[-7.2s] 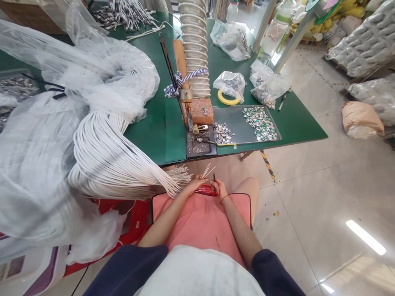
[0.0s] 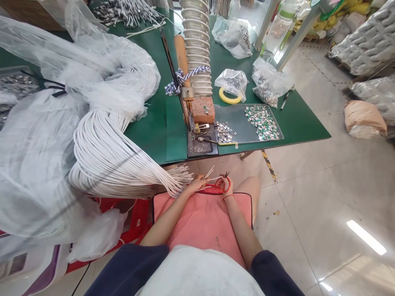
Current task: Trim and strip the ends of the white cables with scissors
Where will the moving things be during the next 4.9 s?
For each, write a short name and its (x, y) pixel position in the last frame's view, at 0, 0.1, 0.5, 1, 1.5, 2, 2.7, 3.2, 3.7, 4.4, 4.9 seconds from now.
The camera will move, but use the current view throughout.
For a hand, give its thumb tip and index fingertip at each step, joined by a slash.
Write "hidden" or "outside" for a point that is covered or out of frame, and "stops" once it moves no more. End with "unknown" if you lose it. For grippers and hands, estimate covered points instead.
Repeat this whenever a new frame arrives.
small bunch of white cables: (207, 177) (207, 177) (206, 176) (204, 176) (204, 176) (203, 175) (202, 175) (201, 174) (200, 173) (203, 174) (199, 177)
left hand: (211, 179)/(209, 182) (211, 179)/(209, 181) (209, 180)/(207, 182) (209, 176)/(207, 180) (208, 175)/(207, 180) (206, 172)/(205, 178) (208, 174)/(205, 177) (206, 173)/(204, 177) (203, 171)/(203, 174) (206, 173)/(206, 175) (203, 172)/(204, 174)

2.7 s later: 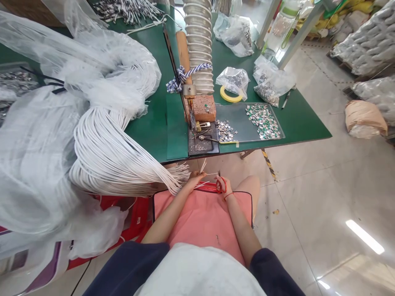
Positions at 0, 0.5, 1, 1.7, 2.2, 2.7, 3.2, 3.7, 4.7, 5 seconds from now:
red-handled scissors: (221, 183) (221, 183) (219, 183) (223, 181) (224, 182) (219, 183) (210, 188) (208, 192) (206, 194) (205, 195)
small bunch of white cables: (202, 173) (202, 173) (200, 172) (203, 173) (200, 176) (198, 178) (199, 181) (197, 182) stops
left hand: (208, 173)/(205, 176) (207, 172)/(205, 176) (203, 170)/(204, 173) (206, 172)/(207, 174) (203, 171)/(205, 173) (200, 169)/(202, 171) stops
right hand: (217, 176)/(215, 179) (217, 176)/(215, 180) (213, 178)/(217, 185) (219, 174)/(218, 180) (221, 175)/(222, 182) (213, 178)/(213, 182) (203, 186)/(204, 189) (199, 188)/(202, 193) (197, 192)/(198, 193) (197, 195)/(201, 196)

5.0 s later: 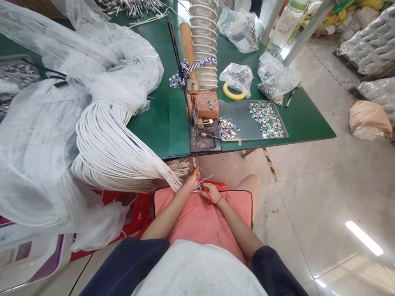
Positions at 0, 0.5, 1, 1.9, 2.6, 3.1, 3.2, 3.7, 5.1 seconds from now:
right hand: (198, 192)/(201, 193) (203, 185)/(204, 186) (199, 194)/(206, 196) (196, 193)/(203, 197) stops

